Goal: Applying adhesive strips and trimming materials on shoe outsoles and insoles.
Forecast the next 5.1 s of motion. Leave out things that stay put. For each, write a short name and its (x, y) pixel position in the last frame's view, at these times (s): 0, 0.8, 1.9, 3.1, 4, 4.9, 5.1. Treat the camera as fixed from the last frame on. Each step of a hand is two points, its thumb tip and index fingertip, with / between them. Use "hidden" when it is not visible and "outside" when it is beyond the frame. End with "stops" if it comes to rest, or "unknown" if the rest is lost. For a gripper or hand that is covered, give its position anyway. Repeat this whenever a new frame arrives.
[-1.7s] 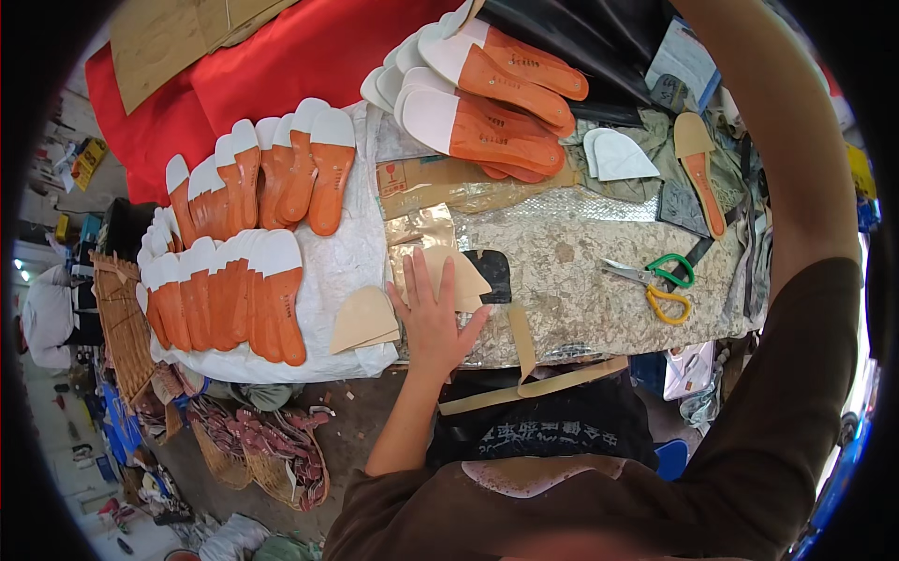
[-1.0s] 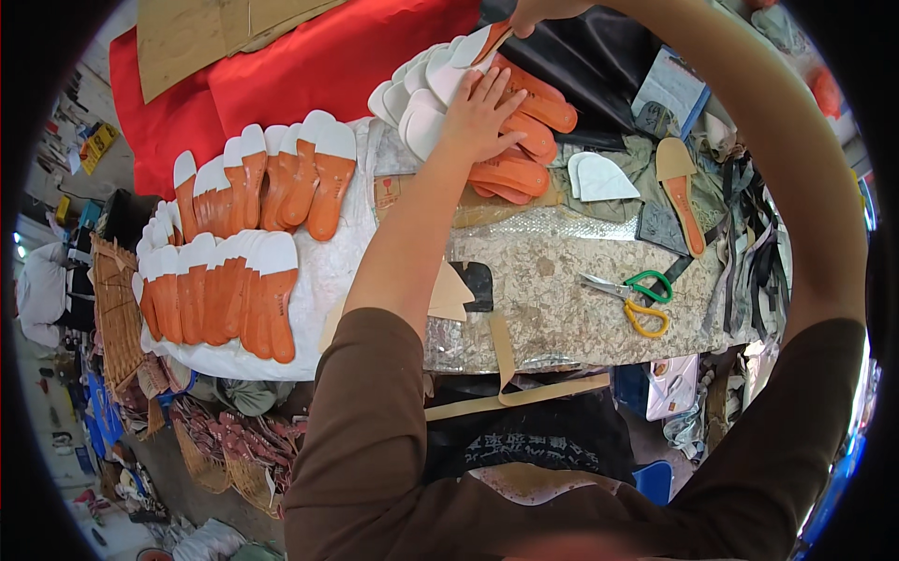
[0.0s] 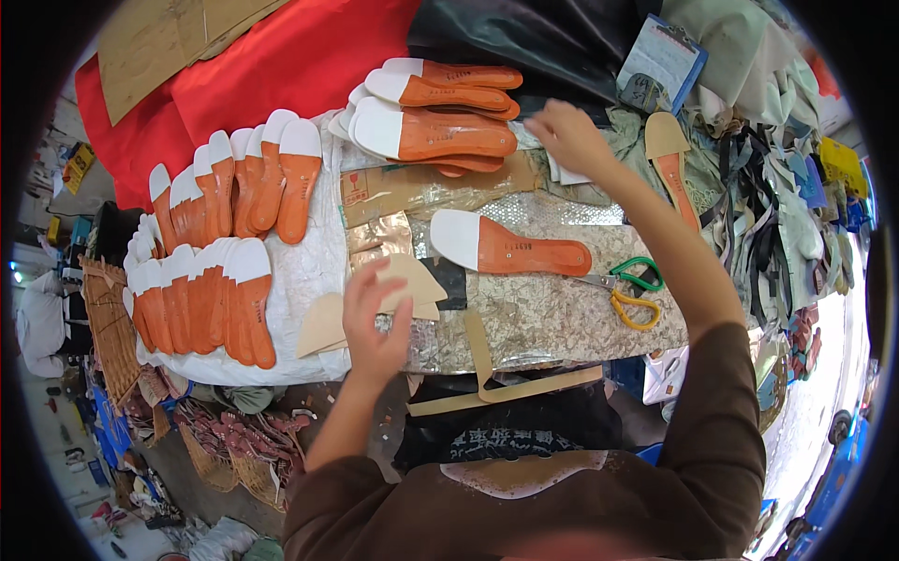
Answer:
long tan binding strip: (482, 365) (482, 365) (482, 365) (482, 365) (482, 365) (701, 366) (690, 405)
stack of beige half-oval toe pieces: (413, 285) (413, 285) (339, 298) (568, 165) (597, 193) stops
left hand: (406, 297)/(402, 281) (395, 336)/(388, 319) (327, 305)/(317, 290) (566, 149)/(551, 129) (475, 343)/(462, 345) (465, 408)/(461, 394) (461, 409)/(454, 396)
right hand: (535, 133)/(539, 135) (520, 50)/(519, 44) (662, 374)/(660, 368) (594, 392)/(596, 395) (515, 358)/(526, 351) (784, 400)/(785, 393) (815, 427)/(812, 422)

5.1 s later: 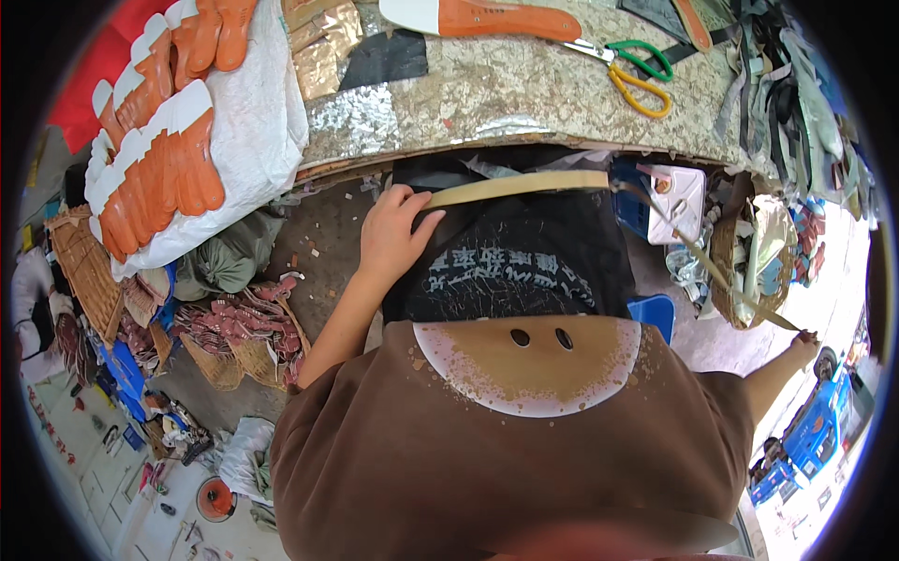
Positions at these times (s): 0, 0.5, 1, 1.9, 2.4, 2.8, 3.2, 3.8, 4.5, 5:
orange insole with white toe: (480, 17) (481, 18) (464, 54) (452, 66) (452, 66) (450, 68) (454, 70) (464, 70) (506, 73) (464, 106)
long tan binding strip: (695, 255) (639, 110) (535, 46) (510, 104) (509, 101) (507, 103) (515, 98) (542, 118) (586, 113) (586, 94)
left hand: (438, 212)/(428, 198) (448, 5)/outside (413, 48)/(405, 37) (415, 55)/(404, 26) (416, 54)/(405, 26) (422, 50)/(415, 34) (423, 49)/(422, 49) (447, 50)/(456, 42) (496, 71)/(495, 69) (534, 108)/(509, 96)
right hand: (821, 328)/(819, 321) (652, 53)/(622, 19) outside (441, 35)/(433, 27) (437, 38)/(430, 32) (437, 33)/(439, 29) (473, 43)/(477, 40) (498, 53)/(496, 48) (554, 65)/(567, 60) (588, 91)/(626, 107)

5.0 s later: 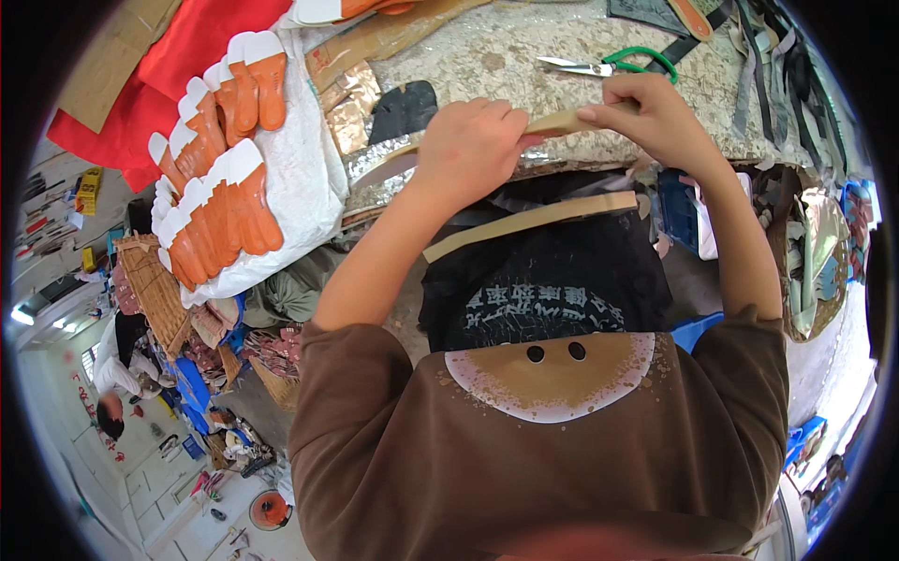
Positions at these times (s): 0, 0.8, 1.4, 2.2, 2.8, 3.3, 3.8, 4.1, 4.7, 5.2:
orange insole with white toe: (471, 151) (434, 172) (419, 188) (414, 191) (391, 219) (391, 217) (412, 206) (403, 212) (415, 211) (432, 206)
long tan binding strip: (562, 123) (507, 104) (518, 123) (502, 139) (481, 158) (463, 150) (482, 148) (471, 130) (439, 135) (484, 182)
left hand: (536, 142)/(510, 134) (416, 148)/(437, 137) (426, 191)/(412, 200) (424, 192)/(414, 192) (438, 204)/(411, 202) (436, 205)/(403, 209) (413, 202)/(410, 202) (386, 185)/(406, 176) (392, 156)/(402, 124) (413, 140)/(416, 134)
right hand: (580, 115)/(625, 122) (542, 125)/(543, 110) (564, 106)/(561, 102) (507, 121)/(492, 118) (478, 138)/(524, 161) (458, 127)/(496, 152) (495, 148)/(516, 170) (494, 133)/(491, 124) (440, 153)/(448, 144) (493, 197)/(507, 187)

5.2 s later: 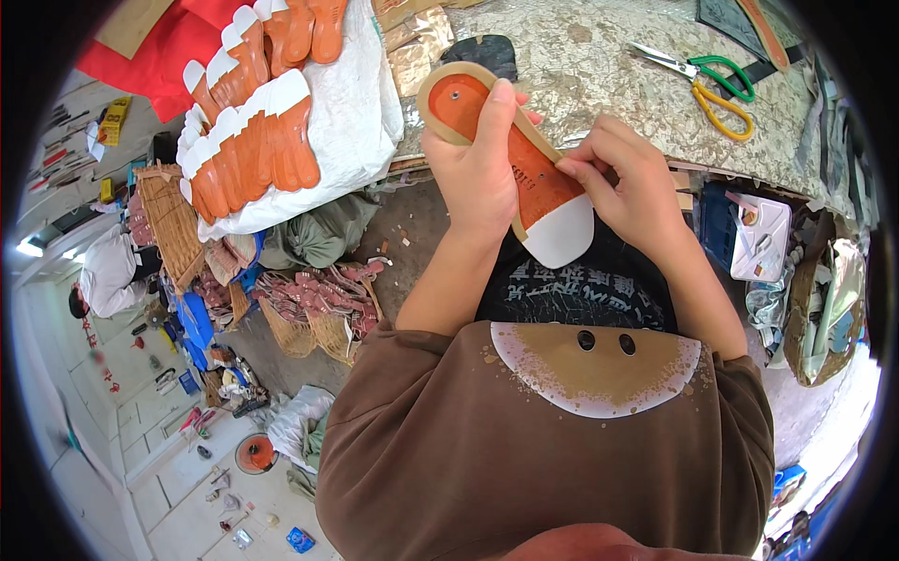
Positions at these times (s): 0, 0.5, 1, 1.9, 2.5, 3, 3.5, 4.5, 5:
orange insole with white toe: (508, 163) (498, 138) (558, 121) (272, 216) (321, 163) (448, 261) (330, 241) (504, 140) (588, 187)
long tan binding strip: (551, 151) (582, 147) (591, 130) (509, 224) (508, 213) (634, 236) (526, 214) stops
scissors with green and yellow handles: (700, 80) (700, 80) (700, 80) (700, 80) (579, 215) (511, 214) (589, 212) (692, 66) (692, 66)
left hand: (502, 88)/(502, 84) (546, 131)/(539, 117) (605, 135)/(613, 116) (247, 206)/(276, 191) (370, 133)/(385, 128) (436, 189)/(435, 168) (412, 188)/(399, 176) (497, 104)/(524, 96) (537, 132)/(587, 142)
right hand: (567, 168)/(584, 161) (611, 143)/(596, 138) (611, 139)/(614, 138) (746, 193)/(745, 174) (574, 237)/(556, 158) (490, 242)/(501, 190) (566, 223)/(560, 172) (559, 180)/(580, 196) (576, 147)/(538, 135)

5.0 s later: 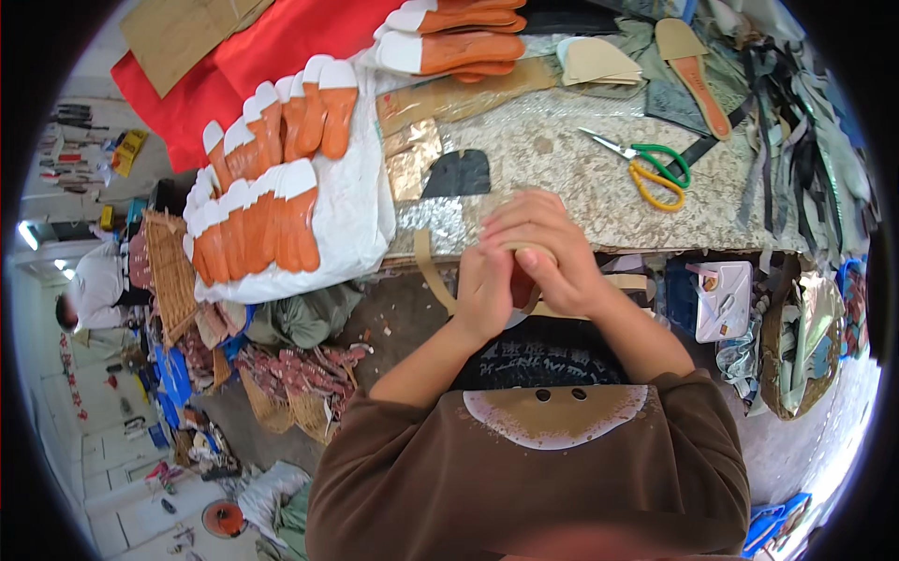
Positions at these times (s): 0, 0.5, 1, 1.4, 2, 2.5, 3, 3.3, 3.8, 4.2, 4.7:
orange insole with white toe: (521, 280) (372, 167) stops
orange insole with white toe: (457, 11) (457, 11) (457, 2) outside outside outside (448, 5) outside outside (252, 26) (500, 167)
left hand: (496, 240)/(537, 243) (411, 151)/(420, 145) (440, 33)/(454, 11) (433, 24)/(448, 5) (433, 31)/(447, 7) (421, 30)/(437, 10) (428, 25)/(444, 2) (427, 22)/outside (367, 4)/outside (264, 13)/(268, 6) (515, 222)/(489, 203)
right hand: (524, 250)/(498, 241) (611, 184)/(608, 171) (622, 187)/(620, 182) (622, 189)/(621, 185) (618, 189)/(617, 183) (582, 136)/(582, 117) (499, 10)/outside (504, 14)/outside (513, 23)/outside (516, 17)/outside (688, 132)/(679, 116)

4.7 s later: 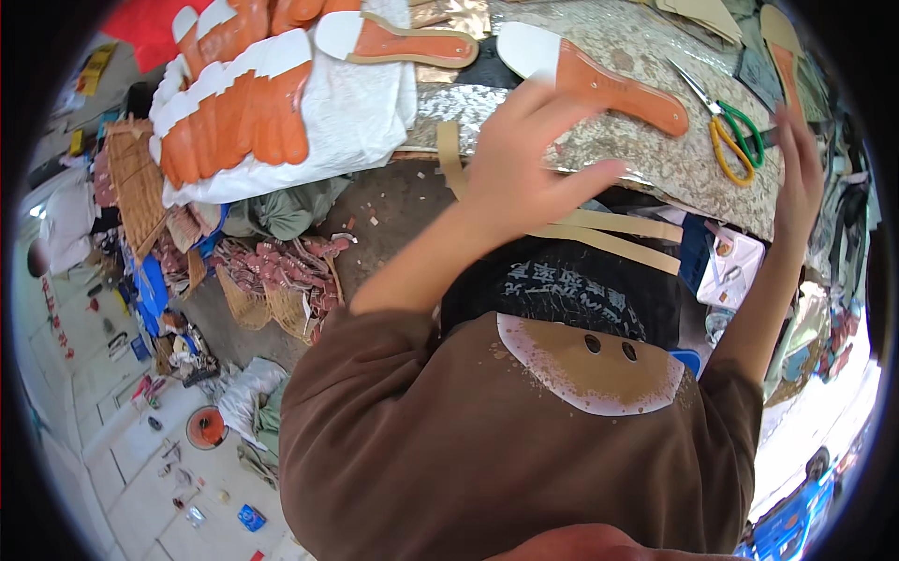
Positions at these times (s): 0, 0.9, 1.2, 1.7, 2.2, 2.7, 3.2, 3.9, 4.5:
orange insole with white toe: (593, 77) (574, 72) (591, 91) (590, 93) (587, 96) (583, 94) (608, 107) (574, 103) (579, 193)
long tan binding strip: (576, 236) (602, 177) (600, 169) (613, 160) (618, 160) (630, 177) (656, 193) (693, 208) (696, 212)
left hand: (595, 149)/(569, 116) (560, 35)/(550, 16) (554, 68)/(544, 44) (550, 62)/(546, 25) (559, 66)/(554, 57) (563, 52)/(562, 47) (578, 85)/(588, 88) (654, 133)/(630, 115) (620, 211)/(598, 187)
right hand: (783, 127)/(778, 107) (631, 73)/(614, 57) (590, 51)/(590, 40) (577, 52)/(571, 42) (590, 57)/(590, 50) (598, 75)/(611, 73) (636, 93)/(641, 89) (682, 128)/(703, 127) (709, 203)/(728, 229)

